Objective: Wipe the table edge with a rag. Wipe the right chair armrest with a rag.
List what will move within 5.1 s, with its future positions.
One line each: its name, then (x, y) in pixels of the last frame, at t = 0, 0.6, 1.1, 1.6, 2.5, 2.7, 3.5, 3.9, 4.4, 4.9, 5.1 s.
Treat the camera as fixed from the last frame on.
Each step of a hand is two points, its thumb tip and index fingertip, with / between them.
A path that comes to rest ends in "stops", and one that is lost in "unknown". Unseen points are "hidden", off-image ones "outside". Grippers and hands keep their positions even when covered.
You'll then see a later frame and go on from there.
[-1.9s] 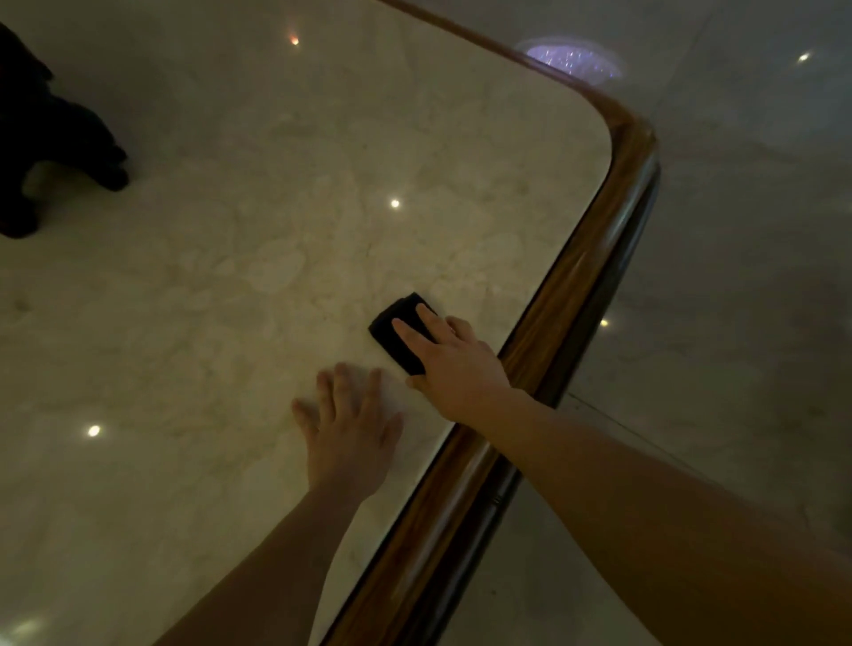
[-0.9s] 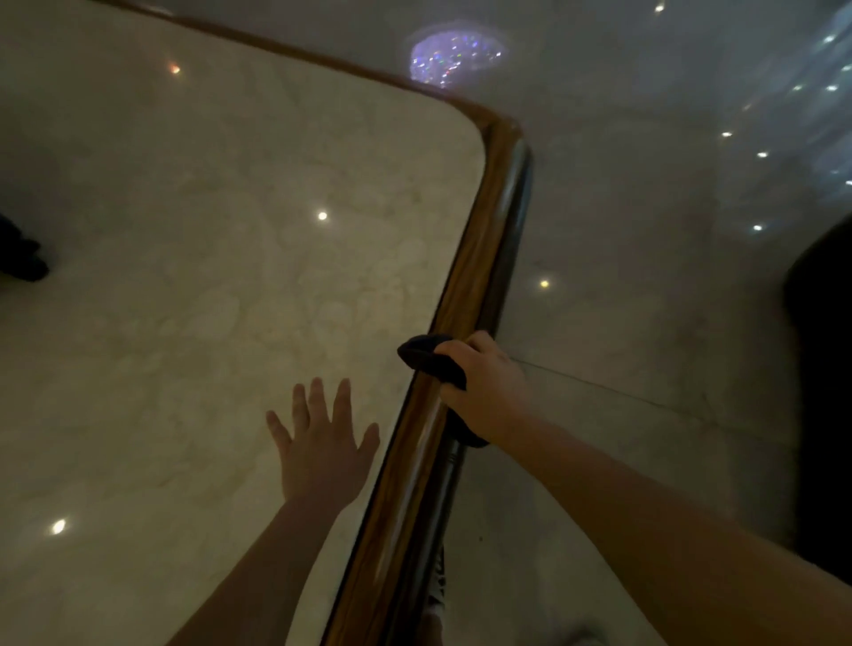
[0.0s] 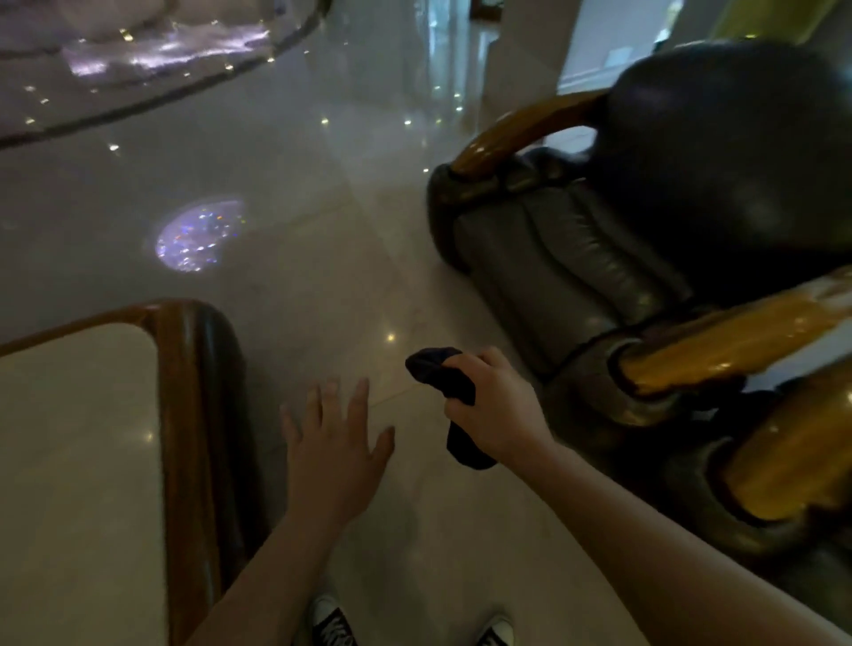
black rag: (453, 392) (762, 359) outside outside outside outside outside outside outside outside outside
left hand: (392, 425)/(362, 378) (656, 371)/(637, 323) (803, 342)/(799, 295) outside (811, 340)/(807, 314) (810, 338)/(808, 313) (814, 335)/(810, 312) (811, 333)/(808, 313) (823, 327)/(806, 312) (822, 327)/(802, 315) (817, 326)/(799, 314)
right hand: (445, 396)/(444, 358) (737, 368)/(767, 333) outside outside outside outside outside outside outside outside outside

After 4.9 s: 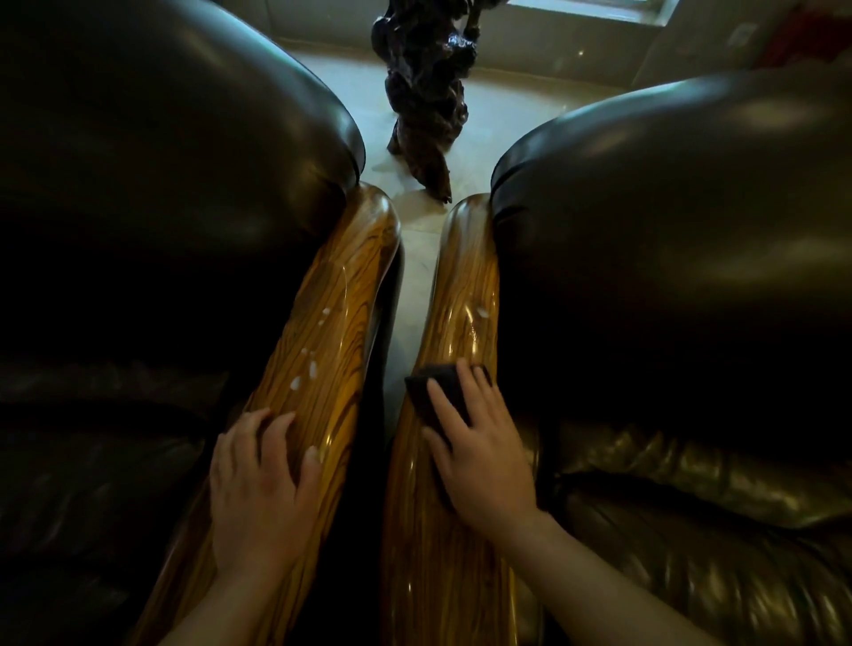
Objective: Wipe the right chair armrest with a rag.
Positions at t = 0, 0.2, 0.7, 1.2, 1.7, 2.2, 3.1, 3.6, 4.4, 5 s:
black rag: (441, 404) (482, 353) (458, 383) (464, 316) (448, 327) (453, 287) (405, 528) (455, 382) (442, 431) (427, 393)
left hand: (311, 451)/(287, 425) (307, 450)/(285, 425) (307, 449)/(287, 425) (309, 452)/(287, 424) (307, 450)/(287, 423) (309, 448)/(286, 422) (306, 481)/(284, 427) (305, 482)/(281, 427) stops
right hand: (431, 426)/(436, 378) (476, 352)/(503, 327) (457, 403)/(452, 364) (470, 271)/(480, 248) (436, 352)/(443, 310) (427, 305)/(441, 278) (402, 604)/(383, 554) (432, 391)/(461, 353) (408, 463)/(439, 406) (410, 417)/(406, 384)

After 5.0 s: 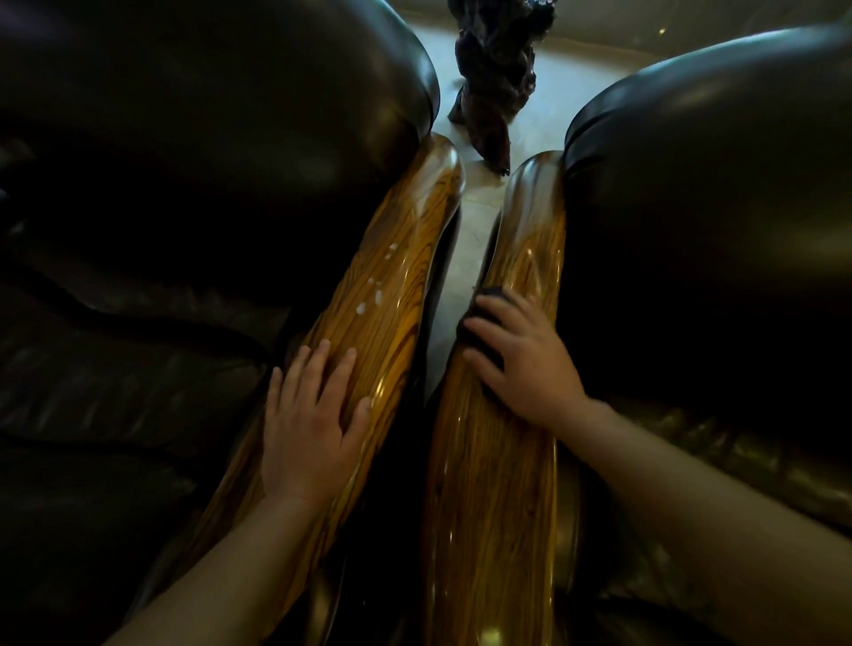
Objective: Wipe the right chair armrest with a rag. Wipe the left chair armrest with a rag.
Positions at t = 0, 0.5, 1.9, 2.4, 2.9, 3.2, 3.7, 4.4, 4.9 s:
black rag: (486, 330) (438, 325) (398, 236) (396, 217) (392, 279) (389, 257) (396, 281) (408, 241) (377, 299)
left hand: (362, 398)/(347, 351) (356, 379)/(344, 338) (344, 384)/(337, 342) stops
right hand: (468, 350)/(466, 321) (433, 279)/(424, 284) (400, 220)/(385, 220) (379, 211)/(382, 195) (384, 260)/(377, 258) (386, 241)/(379, 247) (393, 260)/(400, 252) (403, 213)/(409, 201) (373, 247)/(368, 258)

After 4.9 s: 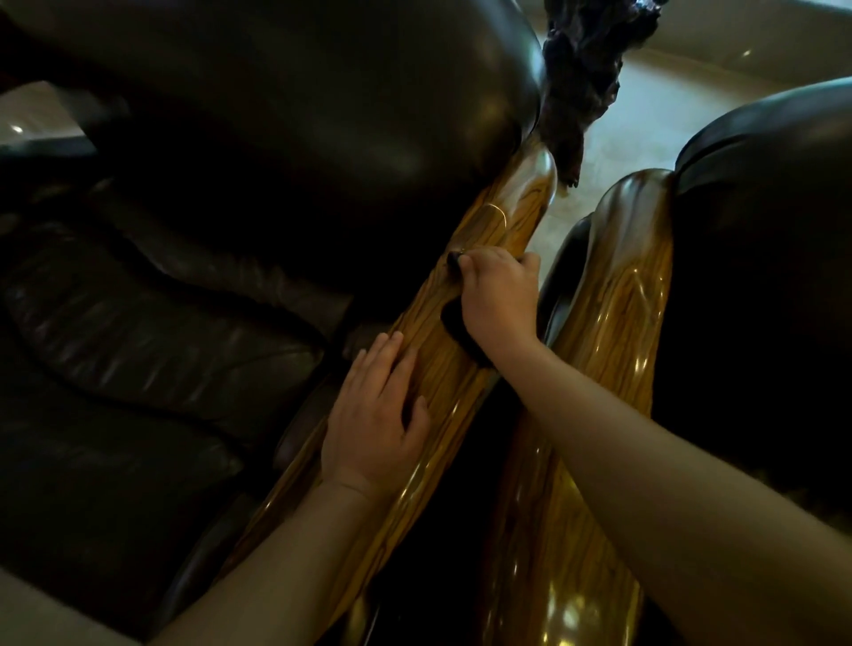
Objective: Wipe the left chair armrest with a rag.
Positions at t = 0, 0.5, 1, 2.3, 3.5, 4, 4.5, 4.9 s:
black rag: (461, 309) (423, 363) (409, 373) (451, 261) (319, 455) (363, 418) (262, 561) outside
left hand: (418, 394)/(411, 347) (361, 473)/(344, 411) (357, 478)/(343, 416) (360, 483)/(345, 415) (316, 604)/(274, 526) outside/(229, 573) (282, 637)/(249, 569) outside
right hand: (468, 253)/(457, 264) (408, 396)/(407, 358) (392, 388)/(390, 369) (433, 242)/(456, 217) (292, 500)/(305, 442) (352, 441)/(360, 402) (260, 600)/(258, 572) outside

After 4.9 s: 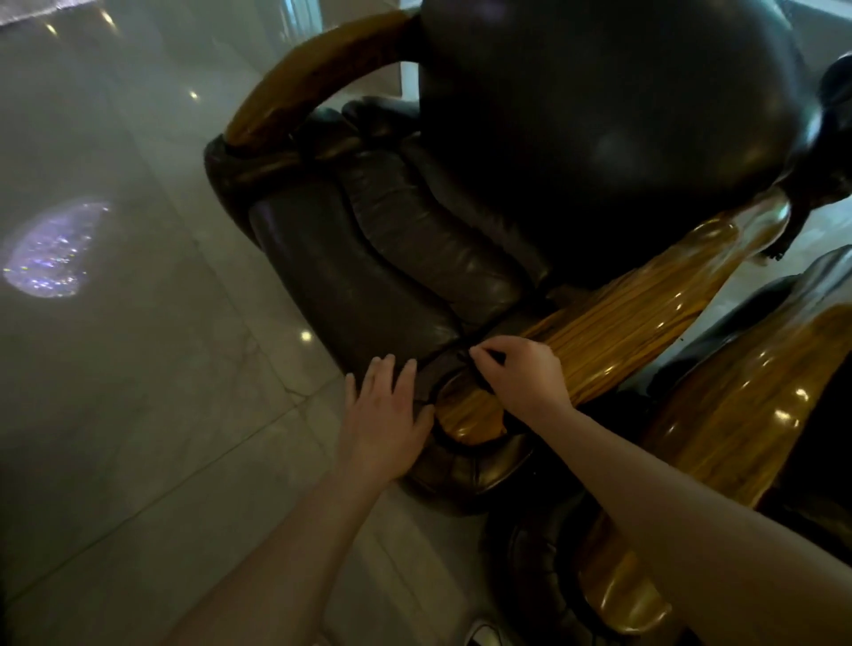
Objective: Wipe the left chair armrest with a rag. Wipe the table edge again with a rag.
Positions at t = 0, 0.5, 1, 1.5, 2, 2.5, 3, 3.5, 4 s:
black rag: (495, 376) (439, 328) (176, 376) outside hidden outside outside outside outside
left hand: (430, 400)/(408, 355) (337, 396)/(290, 306) outside unknown
right hand: (474, 348)/(471, 356) (343, 280)/(384, 252) (37, 379)/(126, 317) unknown

